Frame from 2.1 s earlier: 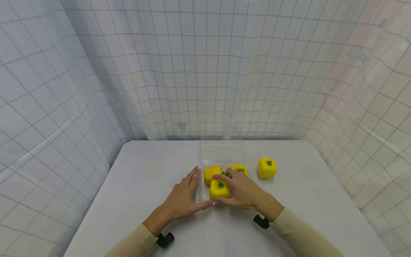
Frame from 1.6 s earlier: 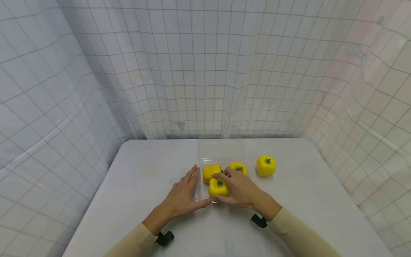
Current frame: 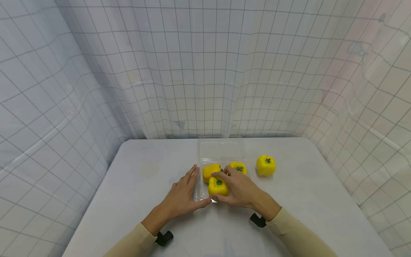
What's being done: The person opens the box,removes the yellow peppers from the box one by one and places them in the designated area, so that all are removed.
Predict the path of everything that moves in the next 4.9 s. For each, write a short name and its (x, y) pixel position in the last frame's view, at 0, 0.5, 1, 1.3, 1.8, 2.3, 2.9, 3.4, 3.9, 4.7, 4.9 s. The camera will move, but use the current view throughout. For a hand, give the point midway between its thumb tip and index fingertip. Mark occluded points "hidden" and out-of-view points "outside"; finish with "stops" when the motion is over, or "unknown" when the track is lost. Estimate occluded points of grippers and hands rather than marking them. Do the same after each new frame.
yellow bell pepper: (218, 186) (220, 182) (225, 179) (229, 176) (235, 171) (239, 168) (249, 163) (258, 159) (266, 156) (278, 151) (281, 151)
right hand: (206, 186) (209, 181) (213, 177) (216, 174) (223, 170) (227, 167) (237, 162) (248, 159) (257, 154) (269, 150) (272, 149)

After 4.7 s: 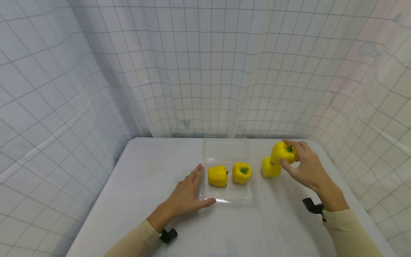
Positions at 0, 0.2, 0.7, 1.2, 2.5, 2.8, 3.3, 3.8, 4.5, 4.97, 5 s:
yellow bell pepper: (284, 153) (287, 152) (292, 153) (296, 157) (294, 165) stops
right hand: (275, 151) (278, 150) (285, 151) (288, 153) (284, 163) (284, 164) (283, 166) (282, 165) stops

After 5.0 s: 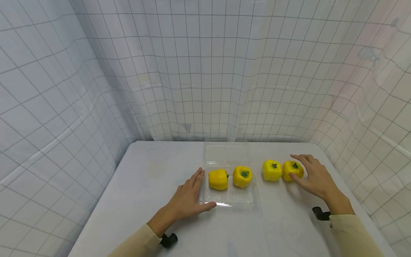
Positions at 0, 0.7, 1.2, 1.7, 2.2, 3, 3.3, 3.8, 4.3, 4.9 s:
right hand: (283, 165) (280, 165) (274, 165) (266, 164) (258, 165) (245, 168) (240, 170) (233, 174) (227, 177) (227, 179)

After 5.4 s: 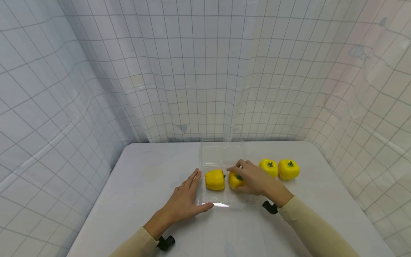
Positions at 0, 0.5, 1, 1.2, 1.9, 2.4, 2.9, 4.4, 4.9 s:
yellow bell pepper: (238, 179) (239, 180) (238, 180) (238, 180) (239, 180) (240, 180) (242, 178) (251, 173) (255, 171)
right hand: (225, 180) (225, 180) (226, 180) (226, 180) (227, 179) (228, 179) (231, 178) (240, 172) (246, 172)

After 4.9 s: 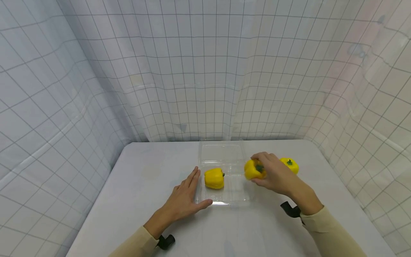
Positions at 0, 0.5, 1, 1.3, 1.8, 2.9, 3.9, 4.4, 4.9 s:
yellow bell pepper: (255, 170) (260, 169) (264, 171) (266, 171) (268, 174) (268, 179) (269, 183) stops
right hand: (245, 170) (251, 170) (255, 171) (257, 172) (258, 175) (258, 180) (259, 184) stops

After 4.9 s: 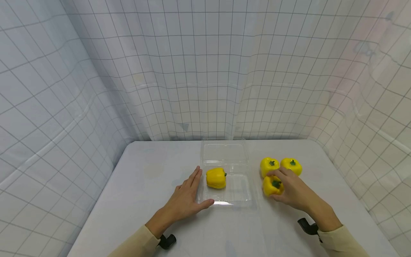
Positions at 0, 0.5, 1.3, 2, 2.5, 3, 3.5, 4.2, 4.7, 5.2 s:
right hand: (263, 187) (263, 188) (263, 189) (262, 189) (263, 187) (262, 184) (257, 181) (246, 178) (235, 174) (225, 172)

